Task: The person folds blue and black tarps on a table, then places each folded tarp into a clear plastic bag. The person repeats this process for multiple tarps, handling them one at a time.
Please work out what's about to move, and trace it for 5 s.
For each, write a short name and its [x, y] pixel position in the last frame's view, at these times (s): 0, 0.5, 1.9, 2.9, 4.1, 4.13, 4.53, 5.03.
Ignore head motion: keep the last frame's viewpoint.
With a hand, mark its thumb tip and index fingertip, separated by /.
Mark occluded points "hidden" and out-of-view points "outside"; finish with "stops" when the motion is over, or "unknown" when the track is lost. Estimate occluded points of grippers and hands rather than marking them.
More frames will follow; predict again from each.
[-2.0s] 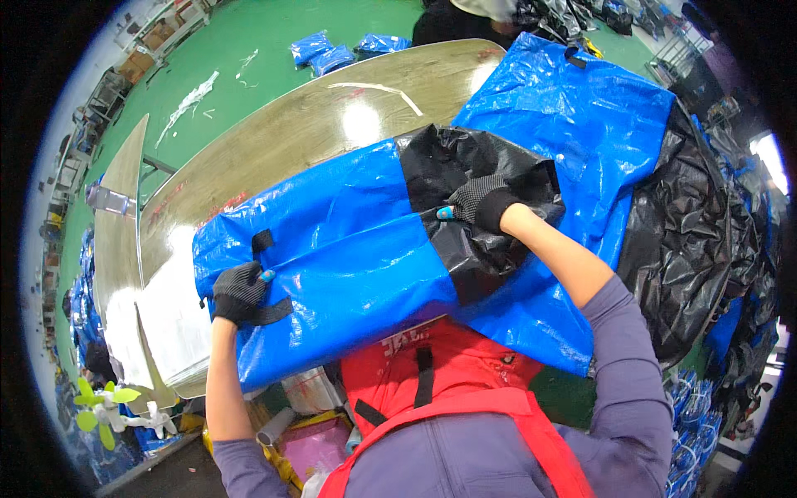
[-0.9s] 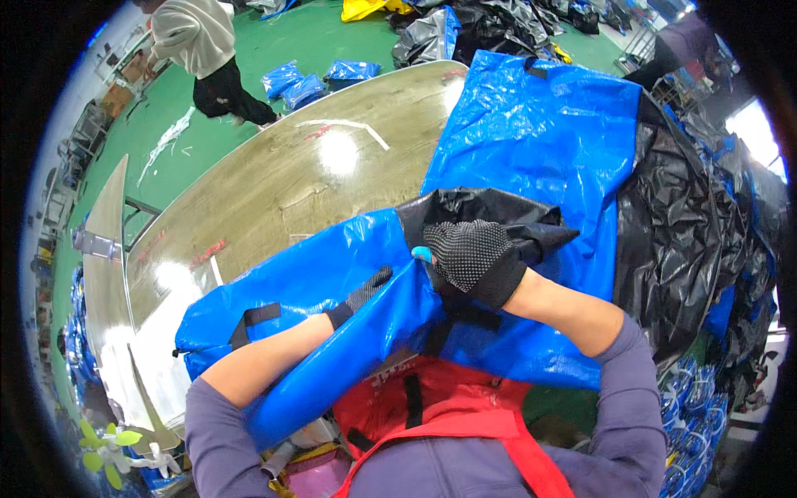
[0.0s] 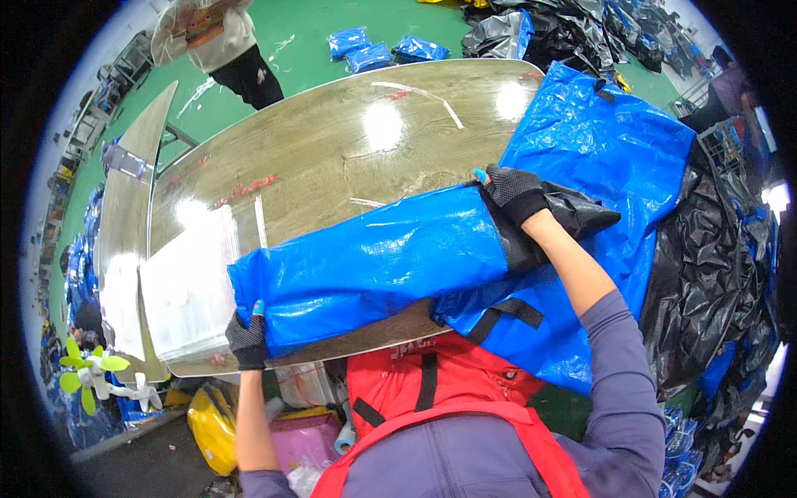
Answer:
blue and black tarp: [398, 259] [410, 252] [374, 264] [350, 265] [415, 241] [416, 242] [430, 227] [433, 223]
left hand: [253, 305]/[242, 309] [437, 276]/[428, 231] [487, 261]/[484, 213] [235, 302]/[236, 291] [440, 207]/[449, 175] [441, 205]/[446, 174] [395, 184]/[423, 184] [359, 252]/[346, 245]
right hand: [480, 173]/[492, 178] [467, 197]/[465, 171] [418, 278]/[414, 246] [332, 263]/[331, 226] [439, 259]/[457, 204] [444, 271]/[456, 215] [496, 246]/[505, 203] [481, 248]/[481, 222]

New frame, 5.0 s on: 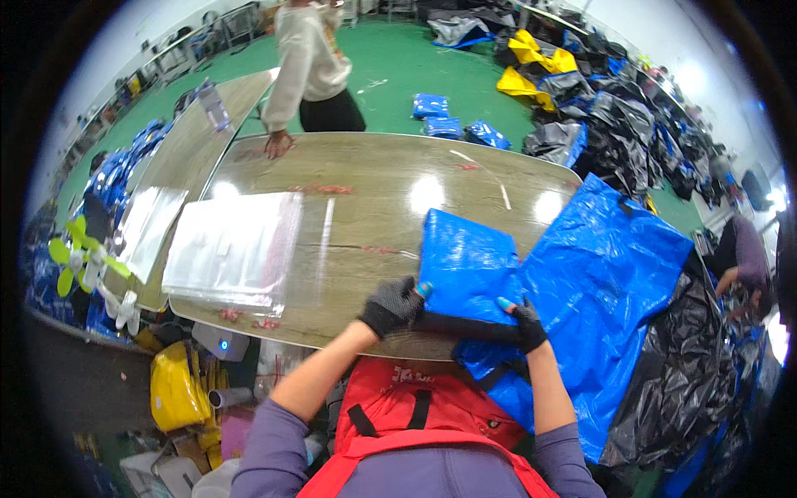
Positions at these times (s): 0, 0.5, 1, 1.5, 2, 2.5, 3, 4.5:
blue and black tarp: [468, 274] [479, 273] [453, 315] [384, 363] [385, 364] [386, 360] [390, 367] [406, 389]
clear plastic bag: hidden [356, 272] [362, 284] [349, 272] [368, 271] [378, 265] [389, 294] [417, 311]
left hand: [402, 277]/[390, 268] [360, 277]/[351, 272] [364, 291]/[359, 287] [357, 328]/[354, 324] [359, 342]/[355, 316] [341, 325]/[332, 302] [346, 333]/[345, 318] [378, 373]/[373, 353]
right hand: [501, 305]/[504, 288] [523, 300]/[515, 291] [501, 317]/[494, 300] [422, 363]/[422, 349] [430, 292]/[422, 296] [432, 311]/[438, 316] [447, 343]/[455, 326] [458, 435]/[446, 402]

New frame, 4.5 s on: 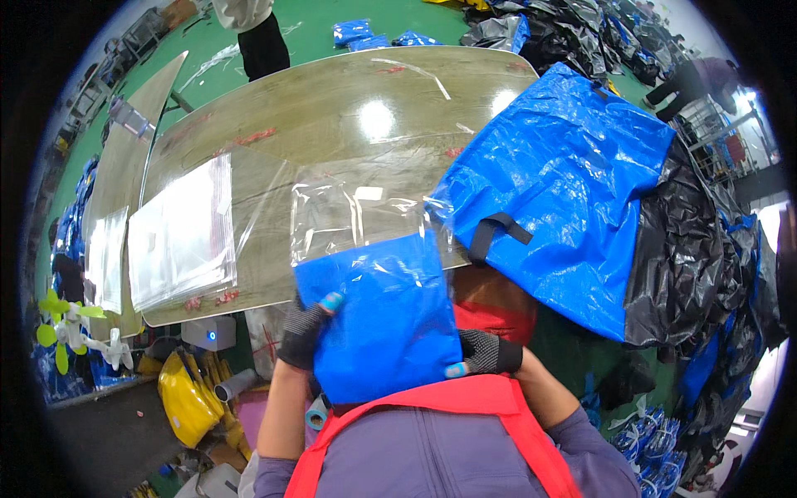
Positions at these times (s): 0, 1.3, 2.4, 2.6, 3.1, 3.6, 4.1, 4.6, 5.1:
blue and black tarp: [380, 320] [411, 307] [394, 315] [399, 315] [397, 321] [405, 312] [378, 313] [388, 260] [400, 300]
clear plastic bag: [367, 230] [399, 247] [391, 284] [394, 292] [392, 299] [401, 300] [378, 313] [390, 282] [403, 321]
left hand: [343, 311]/[337, 290] [371, 340]/[364, 298] [347, 314]/[343, 283] [348, 311]/[350, 286] [340, 309]/[344, 288] [339, 322]/[334, 318] [344, 346]/[340, 306] [271, 273]/[257, 216] [382, 330]/[365, 274]
right hand: [448, 359]/[429, 323] [452, 318]/[440, 292] [450, 296]/[443, 278] [444, 308]/[438, 275] [439, 306]/[435, 289] [462, 288]/[457, 276] [442, 322]/[417, 303] [449, 225]/[464, 152] [396, 300]/[410, 248]

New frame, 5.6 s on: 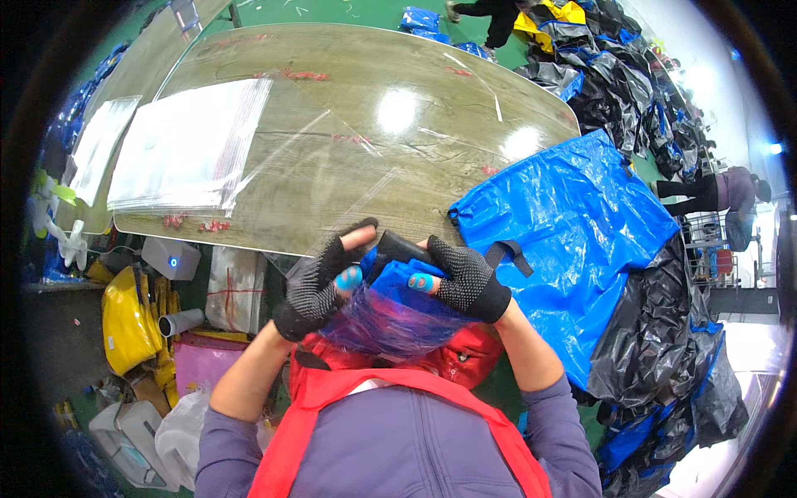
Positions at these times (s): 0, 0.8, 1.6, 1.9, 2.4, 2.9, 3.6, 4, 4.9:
blue and black tarp: [392, 303] [386, 291] [383, 292] [383, 295] [392, 306] [409, 309] [424, 279] [413, 237] [415, 243]
clear plastic bag: [392, 321] [383, 305] [381, 302] [382, 297] [391, 312] [409, 319] [423, 298] [407, 267] [421, 228]
left hand: [371, 291]/[380, 255] [364, 268]/[362, 222] [329, 228]/[326, 200] [333, 227]/[333, 211] [365, 234]/[373, 236] [406, 314]/[402, 290] [359, 208]/[364, 195] [370, 235]/[335, 164] [275, 230]/[308, 206]
right hand: [414, 283]/[417, 247] [399, 253]/[404, 217] [446, 259]/[436, 240] [451, 237]/[443, 233] [391, 267]/[405, 239] [399, 278]/[400, 234] [559, 231]/[520, 158] [445, 252]/[470, 203] [503, 222]/[490, 200]

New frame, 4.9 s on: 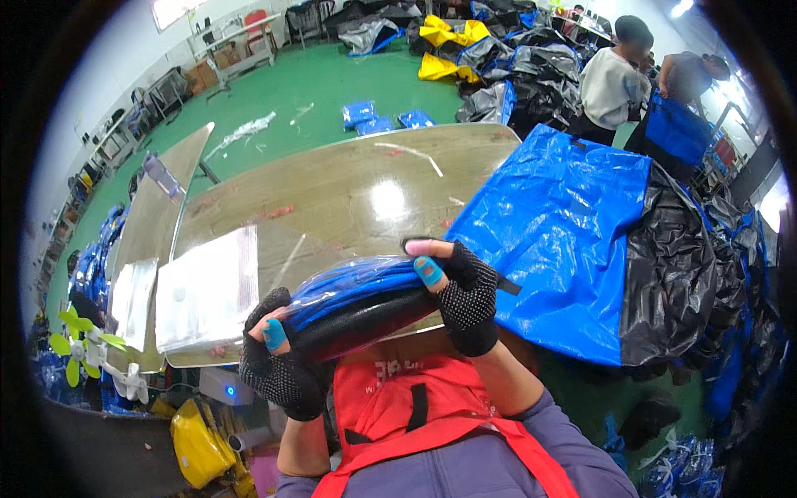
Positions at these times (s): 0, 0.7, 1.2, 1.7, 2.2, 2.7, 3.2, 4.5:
blue and black tarp: [359, 308] [336, 245] [377, 277] [371, 187] [415, 167] [423, 178] [376, 186] [393, 185]
clear plastic bag: [359, 296] [336, 235] [375, 284] [371, 187] [411, 168] [419, 175] [376, 186] [394, 175]
left hand: [265, 325]/[285, 308] [270, 238]/[273, 226] [394, 249]/[377, 206] [406, 254]/[374, 230] [388, 266]/[376, 240] [385, 263]/[377, 251] [350, 256]/[339, 238] [259, 178]/[267, 186]
right hand: [423, 264]/[411, 254] [389, 227]/[403, 190] [400, 279]/[401, 238] [451, 208]/[432, 202] [448, 226]/[415, 220] [425, 252]/[413, 239] [409, 271]/[407, 246] [467, 131]/[454, 123]

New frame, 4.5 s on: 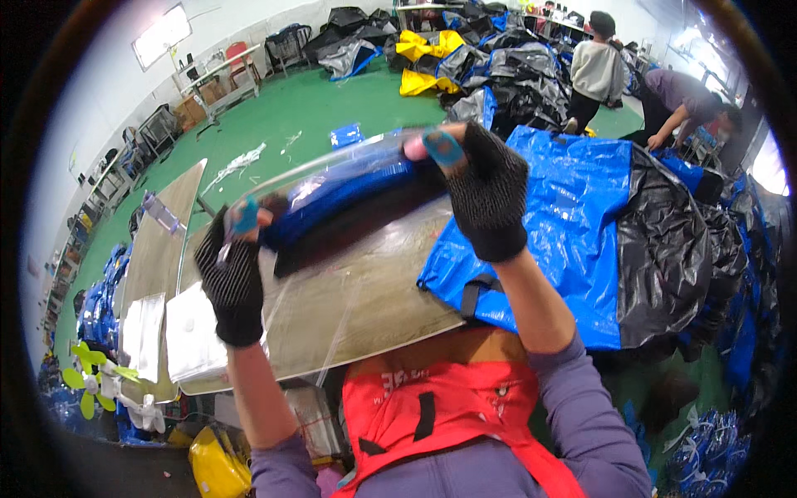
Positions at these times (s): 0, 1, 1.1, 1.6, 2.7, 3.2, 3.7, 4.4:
blue and black tarp: [355, 202] [397, 365] [397, 364] [394, 362] [390, 356] [389, 351] [392, 365] hidden
clear plastic bag: [355, 193] [393, 352] [393, 351] [386, 346] [390, 353] [389, 349] [391, 360] hidden
blue and black tarp: [585, 237] [585, 237] [585, 237] [585, 237] [585, 237] [585, 237] [572, 232] [445, 257]
left hand: [250, 208]/[259, 215] [333, 305]/[333, 315] [332, 305]/[333, 316] [334, 321]/[332, 313] [305, 289]/[321, 287] [314, 349]/[323, 337] [353, 351]/[335, 326] [316, 203]/[336, 215]
right hand: [426, 145]/[415, 139] [406, 276]/[404, 275] [407, 277]/[403, 275] [402, 284]/[405, 285] [481, 132]/[477, 134] [456, 312]/[438, 307] [476, 342]/[484, 293] [392, 435]/[371, 426]

